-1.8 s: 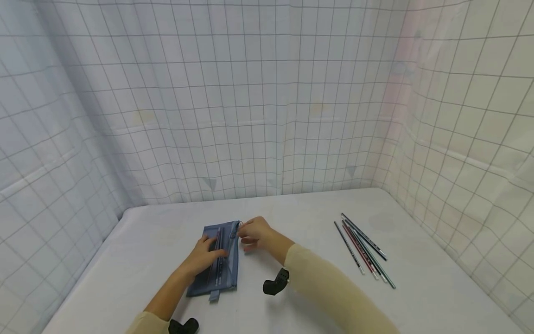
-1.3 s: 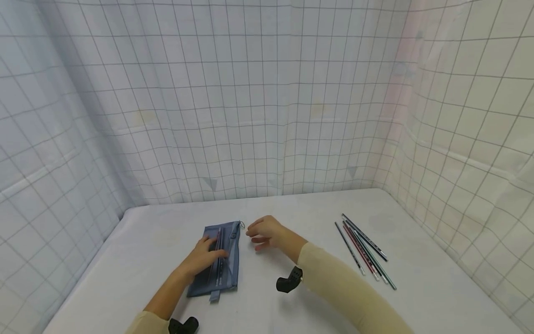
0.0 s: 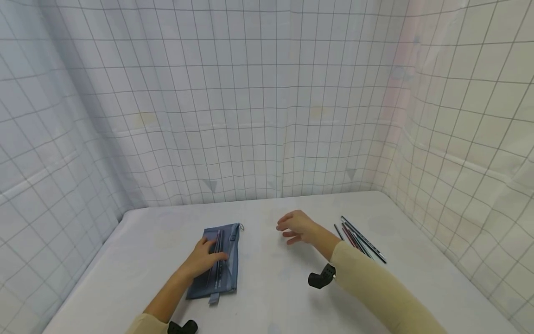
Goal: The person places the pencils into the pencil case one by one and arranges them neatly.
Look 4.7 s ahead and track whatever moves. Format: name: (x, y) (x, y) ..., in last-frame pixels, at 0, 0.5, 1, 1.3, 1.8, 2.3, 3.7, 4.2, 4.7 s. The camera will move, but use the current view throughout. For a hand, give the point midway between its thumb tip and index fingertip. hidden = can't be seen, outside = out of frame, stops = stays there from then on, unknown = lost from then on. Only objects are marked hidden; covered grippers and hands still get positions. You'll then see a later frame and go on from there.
dark patterned pencil: (340, 236) (340, 236) (340, 236) (340, 236) (349, 251) (350, 250) (322, 249) (304, 253) (293, 254)
right hand: (269, 225) (289, 223) (310, 225) (322, 227) (332, 231) (330, 230) (301, 227) (284, 231) (273, 232)

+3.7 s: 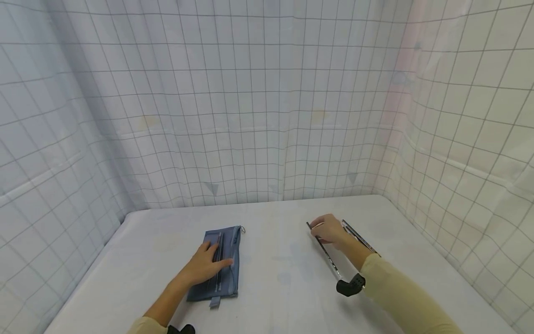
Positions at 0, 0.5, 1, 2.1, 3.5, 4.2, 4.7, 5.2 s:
dark patterned pencil: (324, 250) (306, 255) (294, 256) (274, 256) (245, 259) (232, 260) (226, 261) (225, 261)
right hand: (302, 230) (285, 233) (274, 234) (257, 234) (231, 236) stops

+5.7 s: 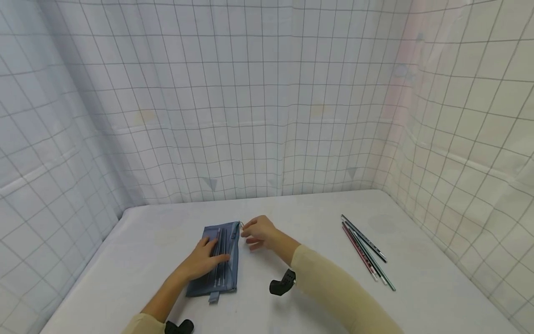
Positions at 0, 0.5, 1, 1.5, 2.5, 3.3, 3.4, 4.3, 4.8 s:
red pencil: (360, 252) (360, 252) (360, 252) (360, 252) (360, 252) (360, 254) (360, 254) (355, 253) (345, 249)
right hand: (234, 231) (243, 230) (259, 230) (276, 228) (315, 226) (337, 231) (337, 231) (331, 231) (326, 227)

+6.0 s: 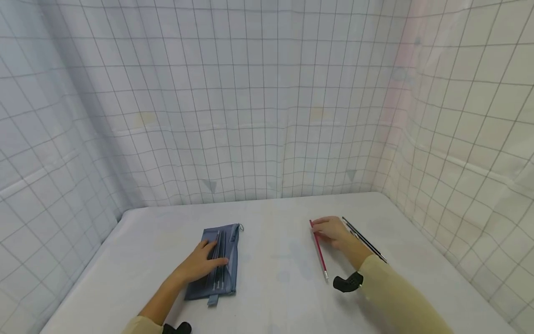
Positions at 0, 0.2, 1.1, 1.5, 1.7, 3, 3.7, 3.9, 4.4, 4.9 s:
red pencil: (319, 250) (310, 251) (278, 252) (266, 254) (261, 255) (229, 257) (224, 259) stops
right hand: (303, 228) (295, 228) (265, 227) (253, 229) (248, 229) (224, 236) (223, 236) (225, 236) (235, 233) (248, 229)

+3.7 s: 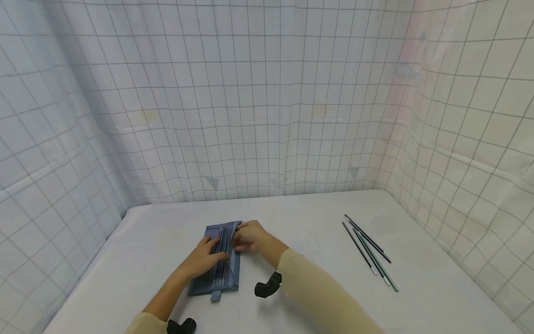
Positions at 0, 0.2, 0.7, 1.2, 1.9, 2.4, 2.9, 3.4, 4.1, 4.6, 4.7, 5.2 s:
right hand: (226, 233) (228, 233) (237, 230) (250, 226) (271, 222) (285, 220) (303, 218) (324, 218) (338, 222) (338, 231) (338, 231) (337, 227)

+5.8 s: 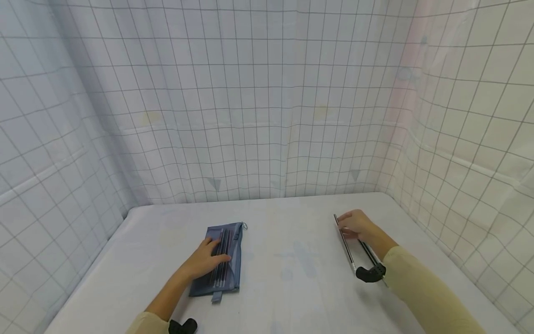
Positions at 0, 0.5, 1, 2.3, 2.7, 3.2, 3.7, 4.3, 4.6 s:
black pencil: (345, 244) (331, 244) (306, 244) (256, 251) (245, 253) (238, 253) (230, 254) stops
right hand: (329, 224) (317, 224) (295, 226) (247, 231) (235, 233) (230, 234) (228, 232) (229, 234) (233, 234)

